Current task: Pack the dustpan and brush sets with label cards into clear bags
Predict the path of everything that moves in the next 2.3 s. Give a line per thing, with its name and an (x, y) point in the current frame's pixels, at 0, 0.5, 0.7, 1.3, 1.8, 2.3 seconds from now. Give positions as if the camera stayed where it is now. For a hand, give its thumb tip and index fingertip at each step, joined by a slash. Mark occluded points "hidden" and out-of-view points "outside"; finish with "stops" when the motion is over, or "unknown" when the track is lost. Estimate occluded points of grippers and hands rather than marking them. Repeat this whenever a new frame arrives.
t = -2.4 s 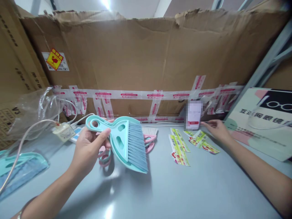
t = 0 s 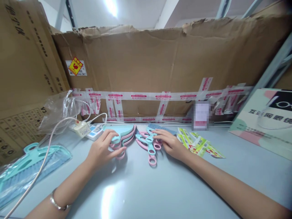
teal plastic dustpan: (120, 130) (119, 131) (120, 131) (93, 127) (131, 158) (147, 140)
left hand: (122, 145)/(118, 138) (120, 144)/(113, 144) (121, 145)/(115, 146) (48, 126)/(59, 132) (109, 83)/(104, 102) (133, 132)/(134, 125)
right hand: (165, 141)/(154, 139) (176, 140)/(175, 148) (178, 139)/(178, 148) (181, 140)/(181, 146) (168, 129)/(160, 126) (160, 136)/(158, 134)

